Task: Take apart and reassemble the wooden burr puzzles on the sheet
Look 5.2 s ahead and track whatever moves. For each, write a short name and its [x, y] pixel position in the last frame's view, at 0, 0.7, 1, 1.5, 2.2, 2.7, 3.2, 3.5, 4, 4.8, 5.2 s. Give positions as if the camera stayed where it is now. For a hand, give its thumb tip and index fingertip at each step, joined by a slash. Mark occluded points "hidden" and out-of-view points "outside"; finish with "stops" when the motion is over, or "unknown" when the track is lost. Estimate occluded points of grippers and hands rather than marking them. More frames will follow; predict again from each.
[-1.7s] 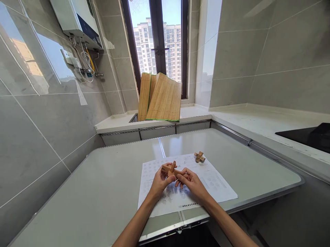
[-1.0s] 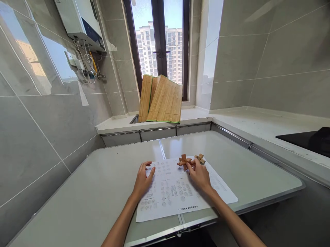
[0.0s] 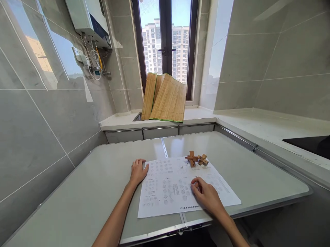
light wooden burr puzzle: [203, 160] [203, 160] [203, 160] [202, 160] [205, 160] [205, 152] [170, 164] [164, 167] [165, 172] [163, 172] [167, 166]
left hand: [148, 165]/[147, 162] [148, 166]/[147, 162] [147, 165]/[145, 161] [147, 166]/[145, 162] [147, 167]/[146, 162] [153, 167]/[155, 164] [170, 174]/[167, 161] [167, 173]/[168, 166] [169, 179]/[171, 169] [169, 181]/[167, 170] [159, 171]/[154, 163]
right hand: [193, 185]/[193, 186] [192, 185]/[192, 189] [193, 185]/[192, 189] [205, 160]/[208, 158] [206, 162]/[208, 161] [206, 158]/[207, 156] [175, 167]/[175, 163] [170, 170]/[169, 169] [167, 179]/[165, 178] [169, 171]/[168, 168] [171, 168]/[171, 166]

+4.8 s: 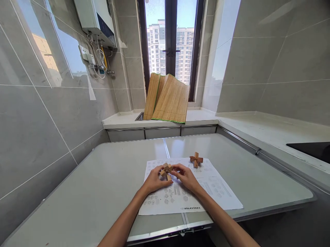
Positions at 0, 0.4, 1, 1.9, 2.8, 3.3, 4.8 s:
light wooden burr puzzle: [166, 172] [170, 166] [170, 166] [167, 166] [166, 172] [166, 173] [161, 172]
left hand: [172, 181]/[170, 170] [161, 171]/[157, 163] [155, 170]/[155, 161] [162, 170]/[159, 175] [166, 177]/[160, 162] [166, 175]/[163, 161] [165, 175]/[167, 165]
right hand: [172, 171]/[170, 168] [174, 168]/[173, 166] [174, 168]/[173, 166] [173, 169]/[174, 166] [171, 177]/[172, 173] [171, 178]/[169, 176] [174, 178]/[169, 171]

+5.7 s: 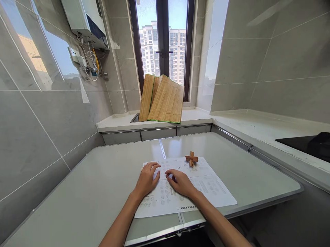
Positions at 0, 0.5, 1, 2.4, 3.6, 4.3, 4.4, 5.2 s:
reddish-brown wooden cross puzzle: [192, 159] [192, 159] [192, 159] [192, 159] [191, 157] [181, 159] [176, 161] [168, 174]
left hand: [159, 172]/[162, 168] [163, 179]/[167, 178] [163, 179]/[166, 178] [163, 179]/[166, 178] [163, 179]/[166, 179] [163, 179]/[166, 179] [164, 179]/[166, 179] [165, 178]/[166, 168]
right hand: [170, 179]/[166, 176] [170, 178]/[166, 178] [170, 178]/[166, 179] [170, 178]/[167, 179] [186, 165]/[182, 163] [182, 164]/[178, 160] [180, 164]/[176, 161] [176, 170]/[173, 170]

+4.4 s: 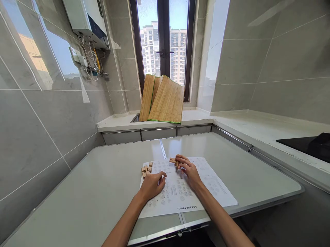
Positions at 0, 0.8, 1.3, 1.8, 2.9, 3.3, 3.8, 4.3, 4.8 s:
reddish-brown wooden cross puzzle: [177, 161] [168, 174] [164, 168] [166, 170] [165, 169] [166, 169] [165, 168] [167, 165] [168, 166]
left hand: [164, 179]/[166, 179] [165, 178]/[166, 168] [162, 173]/[160, 167] [165, 174]/[162, 164] [167, 174]/[164, 166] [167, 173]/[164, 163] stops
right hand: [181, 164]/[177, 161] [176, 170]/[174, 170] [169, 171]/[169, 177] [169, 179]/[169, 184] [172, 169]/[174, 177] [173, 168]/[175, 175] [173, 167]/[176, 174] [174, 165]/[176, 171] [175, 165]/[175, 171]

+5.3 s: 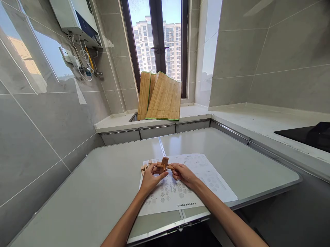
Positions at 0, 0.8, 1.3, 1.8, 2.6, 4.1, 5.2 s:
reddish-brown wooden cross puzzle: [164, 165] [165, 165] [164, 165] [165, 164] [171, 161] [164, 167] [165, 171]
left hand: [168, 173]/[163, 168] [169, 174]/[163, 169] [167, 172]/[162, 170] [164, 170]/[163, 167] [165, 170]/[166, 167] [165, 172]/[160, 161] [171, 179]/[164, 162]
right hand: [171, 164]/[173, 170] [170, 166]/[169, 166] [170, 168]/[167, 169] [170, 167]/[168, 166] [175, 160]/[175, 160] [172, 165]/[170, 166] [172, 166]/[172, 166]

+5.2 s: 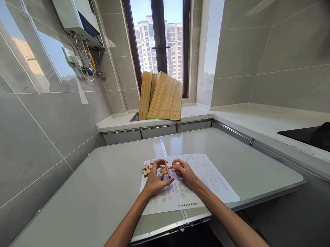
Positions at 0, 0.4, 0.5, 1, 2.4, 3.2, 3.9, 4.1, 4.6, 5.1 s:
reddish-brown wooden cross puzzle: [167, 170] [166, 171] [166, 170] [166, 169] [172, 175] [173, 181] [167, 181] [164, 178] [158, 168] [158, 168]
left hand: [173, 179]/[165, 162] [174, 180]/[163, 162] [173, 180]/[163, 163] [172, 179]/[161, 162] [173, 188]/[168, 165] [172, 192]/[173, 170] [167, 188]/[174, 174] [164, 184]/[172, 174] [165, 179]/[170, 179] [164, 179]/[166, 185]
right hand: [173, 166]/[174, 166] [172, 167]/[173, 167] [173, 166]/[174, 166] [175, 164]/[176, 164] [178, 160]/[176, 165] [175, 168]/[175, 173] [172, 172]/[169, 170] [172, 175]/[168, 170] [174, 172]/[170, 173] [174, 172]/[171, 173]

